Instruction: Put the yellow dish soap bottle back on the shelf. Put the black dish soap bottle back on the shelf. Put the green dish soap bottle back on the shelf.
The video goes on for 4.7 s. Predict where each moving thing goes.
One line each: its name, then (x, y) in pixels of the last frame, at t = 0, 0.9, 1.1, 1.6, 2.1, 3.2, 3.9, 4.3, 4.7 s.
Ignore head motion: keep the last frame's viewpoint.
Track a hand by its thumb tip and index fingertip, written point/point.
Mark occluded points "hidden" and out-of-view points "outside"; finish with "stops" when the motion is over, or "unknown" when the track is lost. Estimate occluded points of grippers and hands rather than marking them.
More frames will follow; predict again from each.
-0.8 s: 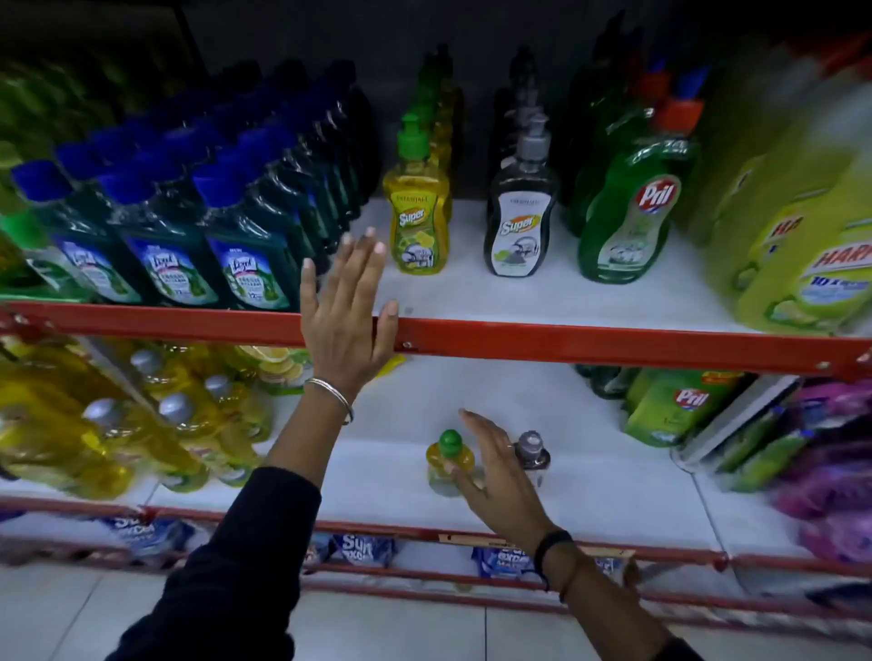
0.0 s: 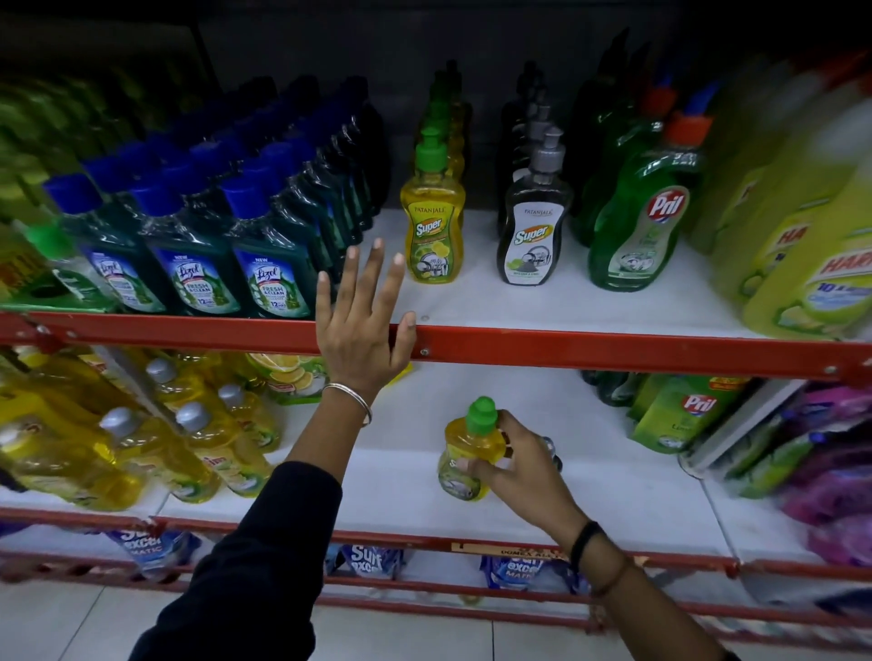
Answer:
yellow dish soap bottle with green cap: (470, 454) (436, 252) stops
black dish soap bottle with grey cap: (550, 455) (550, 455) (550, 455) (550, 455) (535, 477) (595, 248) (539, 253) (552, 253) (552, 253)
left hand: (408, 298)/(392, 244) (407, 299)/(389, 249) (406, 299)/(388, 252) (405, 300)/(389, 252) (403, 301)/(389, 251) (405, 299)/(393, 257) (408, 295)/(385, 244) (558, 275)/(545, 200) (564, 278)/(555, 201)
right hand: (460, 460)/(469, 425) (416, 242)/(448, 207) (412, 242)/(444, 207) (492, 305)/(516, 261) (536, 478)/(543, 444) (583, 236)/(615, 199) (524, 245)/(544, 218) (800, 225)/(827, 208) outside

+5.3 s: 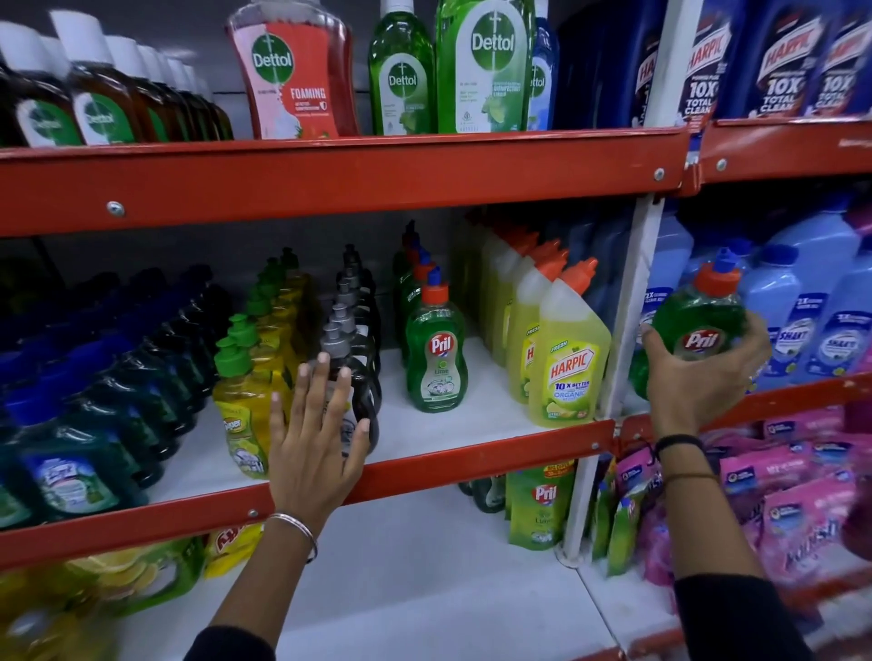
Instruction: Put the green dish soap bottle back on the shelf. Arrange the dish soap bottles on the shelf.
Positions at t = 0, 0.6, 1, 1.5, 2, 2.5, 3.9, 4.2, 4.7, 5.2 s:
green Pril dish soap bottle: (695, 334) (483, 353) (445, 376) stops
left hand: (361, 416)/(341, 360) (357, 417)/(344, 366) (353, 421)/(340, 371) (436, 402)/(399, 365) (407, 384)/(404, 344) (379, 400)/(397, 376) (203, 444)/(271, 406) (149, 409)/(188, 384) (106, 434)/(190, 384) (93, 434)/(179, 389)
right hand: (649, 324)/(745, 314) (437, 352)/(518, 303) (401, 374)/(474, 334) (500, 361)/(474, 358) (500, 367)/(471, 369) (494, 382)/(478, 369) (407, 418)/(393, 390) (259, 446)/(278, 403) (262, 411)/(266, 399) (273, 407)/(268, 399)

